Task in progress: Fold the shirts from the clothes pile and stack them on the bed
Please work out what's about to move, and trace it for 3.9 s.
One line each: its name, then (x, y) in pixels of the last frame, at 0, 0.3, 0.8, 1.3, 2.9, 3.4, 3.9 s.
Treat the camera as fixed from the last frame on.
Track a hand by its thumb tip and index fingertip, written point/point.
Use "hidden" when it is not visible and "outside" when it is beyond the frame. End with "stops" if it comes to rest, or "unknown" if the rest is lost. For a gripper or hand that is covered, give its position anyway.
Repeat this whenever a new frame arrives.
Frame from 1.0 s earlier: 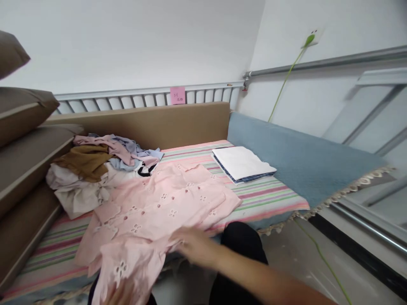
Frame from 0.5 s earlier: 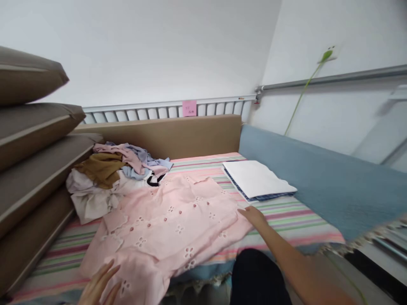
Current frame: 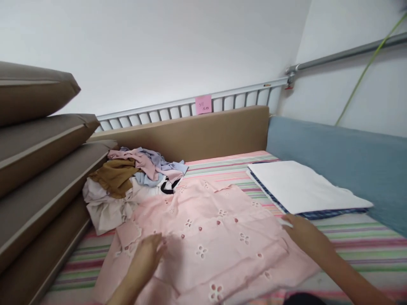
left hand: (165, 243)/(167, 236) (166, 197)/(167, 196) (167, 230)/(165, 235) (187, 202)/(182, 204) (163, 171)/(160, 171) (169, 206)/(170, 199) (145, 232)/(148, 223)
right hand: (282, 222)/(279, 219) (239, 209)/(238, 200) (242, 208)/(241, 201) (242, 207)/(241, 201) (243, 207)/(241, 200) (244, 203)/(243, 196) (231, 188)/(232, 186)

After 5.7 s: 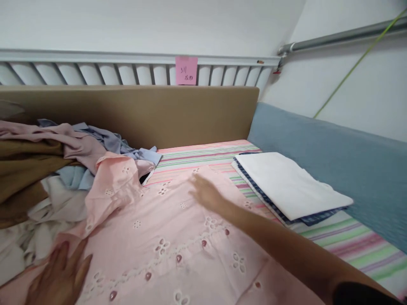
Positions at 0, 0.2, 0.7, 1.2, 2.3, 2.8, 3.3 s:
pink eyelet button-up shirt: (175, 254) (175, 254) (169, 255) (179, 249) (188, 239) stops
right hand: (192, 191)/(189, 180) (199, 193)/(196, 184) (190, 215)/(186, 202) (191, 213)/(187, 200) (198, 188)/(198, 179) (209, 176)/(207, 173) unknown

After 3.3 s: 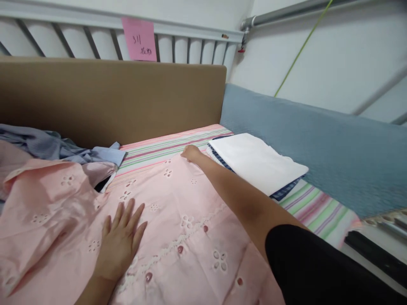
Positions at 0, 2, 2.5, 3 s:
pink eyelet button-up shirt: (165, 250) outside outside outside

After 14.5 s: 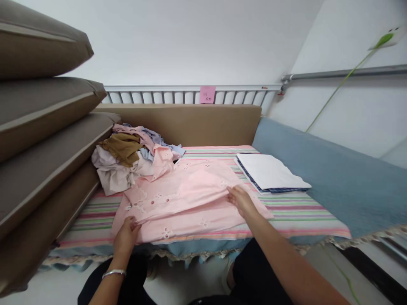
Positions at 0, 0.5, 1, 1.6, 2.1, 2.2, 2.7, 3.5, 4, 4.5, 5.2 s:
left hand: (138, 223)/(134, 218) (138, 223)/(134, 218) (138, 222)/(133, 218) (137, 224)/(136, 221) (136, 225)/(139, 224) (136, 226)/(139, 224) (133, 225)/(136, 223) (145, 236)/(146, 225) (134, 231)/(138, 223) (159, 227)/(162, 216) (160, 226)/(163, 215)
right hand: (224, 186)/(232, 190) (232, 186)/(235, 186) (244, 204)/(247, 201) (248, 204)/(249, 199) (187, 192)/(184, 188) (185, 194)/(181, 191) (187, 189)/(185, 188) (161, 216)/(160, 216) (164, 227)/(163, 227) (221, 204)/(218, 201) unknown

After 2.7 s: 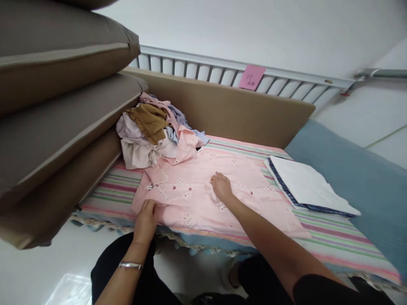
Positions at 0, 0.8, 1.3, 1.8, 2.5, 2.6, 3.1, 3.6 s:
left hand: (155, 207)/(158, 205) (166, 221)/(167, 210) (156, 215)/(160, 207) (177, 213)/(180, 202) (181, 214)/(184, 203) (181, 214)/(184, 203) (181, 214)/(184, 202) (179, 213)/(183, 199)
right hand: (213, 181)/(210, 180) (186, 205)/(184, 205) (186, 217)/(184, 216) (255, 208)/(249, 203) unknown

